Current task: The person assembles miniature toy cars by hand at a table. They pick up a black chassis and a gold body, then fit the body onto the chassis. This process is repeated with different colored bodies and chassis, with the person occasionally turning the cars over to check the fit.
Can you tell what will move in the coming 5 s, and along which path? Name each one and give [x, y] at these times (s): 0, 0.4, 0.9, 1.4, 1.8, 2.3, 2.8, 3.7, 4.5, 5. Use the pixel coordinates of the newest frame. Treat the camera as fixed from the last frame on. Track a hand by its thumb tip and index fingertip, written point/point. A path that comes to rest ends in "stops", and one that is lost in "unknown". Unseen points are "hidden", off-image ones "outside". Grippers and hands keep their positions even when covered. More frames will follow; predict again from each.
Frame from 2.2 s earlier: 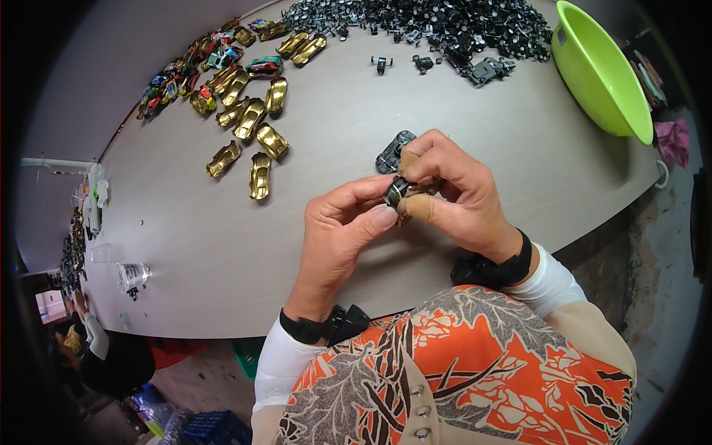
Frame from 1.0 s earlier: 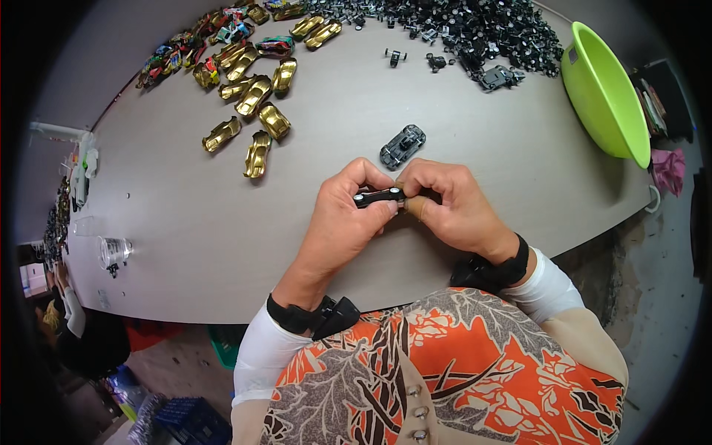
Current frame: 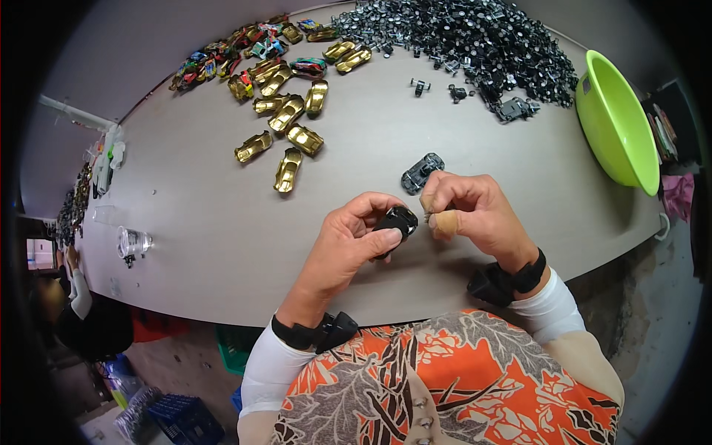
toy car with black chassis and gold body: [394, 227] [397, 245] [302, 326] hidden hidden hidden hidden hidden hidden hidden
black toy car chassis: [422, 174] [422, 174] [422, 174] [412, 173] [394, 189] [375, 177] [375, 207] [388, 207] [395, 214] [379, 204]
green and red car body with gold inside: [287, 170] [287, 170] [287, 170] [287, 170] [302, 170] [401, 186] [426, 214] [400, 195] [402, 206] [418, 197]
left hand: [398, 233]/[396, 206] [406, 252]/[407, 238] [308, 332]/[310, 312] [254, 300]/[252, 290] [305, 180]/[294, 156] [380, 200]/[379, 171] [368, 212]/[366, 200] [398, 215]/[389, 199] [394, 215]/[393, 186] [377, 212]/[372, 171]
right hand: [435, 223]/[442, 222] [421, 247]/[424, 243] [414, 238]/[402, 228] [417, 183]/[408, 159] [402, 179]/[389, 161] [382, 186]/[378, 169] [441, 237]/[436, 213] [409, 206]/[410, 194] [409, 218]/[405, 198] [422, 205]/[426, 173]

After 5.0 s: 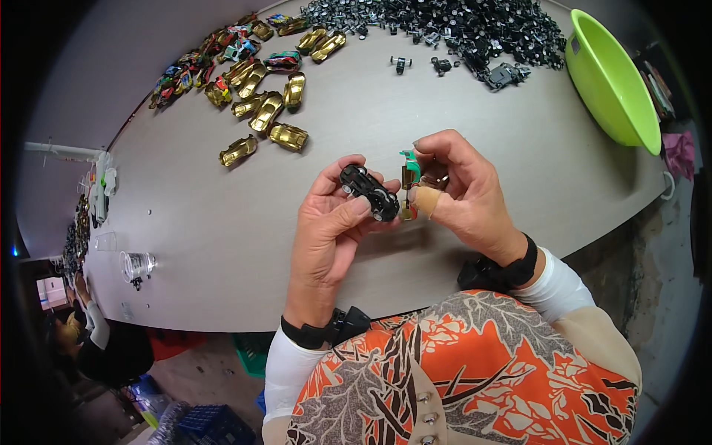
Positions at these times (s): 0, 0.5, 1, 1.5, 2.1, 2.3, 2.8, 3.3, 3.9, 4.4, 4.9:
black toy car chassis: [369, 192] [378, 197] [384, 203] [387, 208] [393, 205] [393, 212] [386, 232] [383, 229] [357, 232] [366, 244] [362, 264]
green and red car body with gold inside: [409, 181] [404, 183] [393, 196] [395, 202] [399, 201] [399, 207] [391, 221] [383, 222] [351, 217] [366, 234] [358, 257]
left hand: [368, 202]/[360, 158] [381, 208]/[368, 162] [385, 212]/[377, 174] [387, 214]/[381, 176] [396, 215]/[397, 176] [393, 226]/[398, 185] [402, 244]/[399, 219] [400, 236]/[397, 222] [371, 230]/[363, 200] [385, 250]/[384, 232] [377, 270]/[372, 257]
right hand: [416, 188]/[416, 154] [411, 201]/[410, 167] [408, 210]/[392, 184] [406, 217]/[392, 190] [406, 211]/[400, 192] [406, 215]/[402, 200] [422, 226]/[419, 225] [418, 222]/[412, 218] [404, 244]/[399, 240] [403, 242]/[404, 238] [381, 259]/[383, 257]

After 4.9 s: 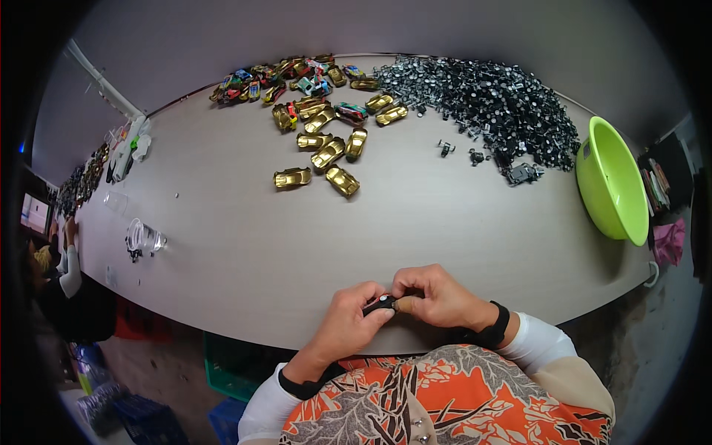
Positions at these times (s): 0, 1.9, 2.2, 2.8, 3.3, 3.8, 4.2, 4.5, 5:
blue car body with gold inside: hidden [360, 186] [360, 186] [360, 186] [360, 186] [370, 193] [377, 195] [385, 245] [383, 245]
black toy car chassis: hidden [474, 215] [417, 272] [404, 254] [405, 247] [409, 247] [416, 247] [408, 249] [409, 246]
black toy car chassis: [522, 174] [522, 174] [508, 164] [504, 173] [468, 206] [447, 221] [456, 213] stops
black toy car chassis: hidden [519, 158] [519, 158] [520, 157] [477, 194] [452, 195] stops
gold car body: hidden [369, 163] [369, 163] [369, 163] [369, 163] [363, 161] [331, 180] stops
left hand: [391, 313]/[388, 301] [356, 224]/[351, 202] [391, 246]/[388, 215] [391, 270]/[406, 239] [399, 263]/[406, 232] [357, 193]/[371, 176] [375, 211]/[378, 188] [377, 242]/[388, 225] [376, 242]/[383, 222]
right hand: [396, 304]/[399, 302] [490, 209]/[490, 200] [503, 167]/[510, 159] [508, 166]/[514, 152] [486, 219]/[475, 202] [447, 238]/[441, 226] [424, 260]/[417, 233] [419, 256]/[414, 234] [423, 245]/[420, 228]

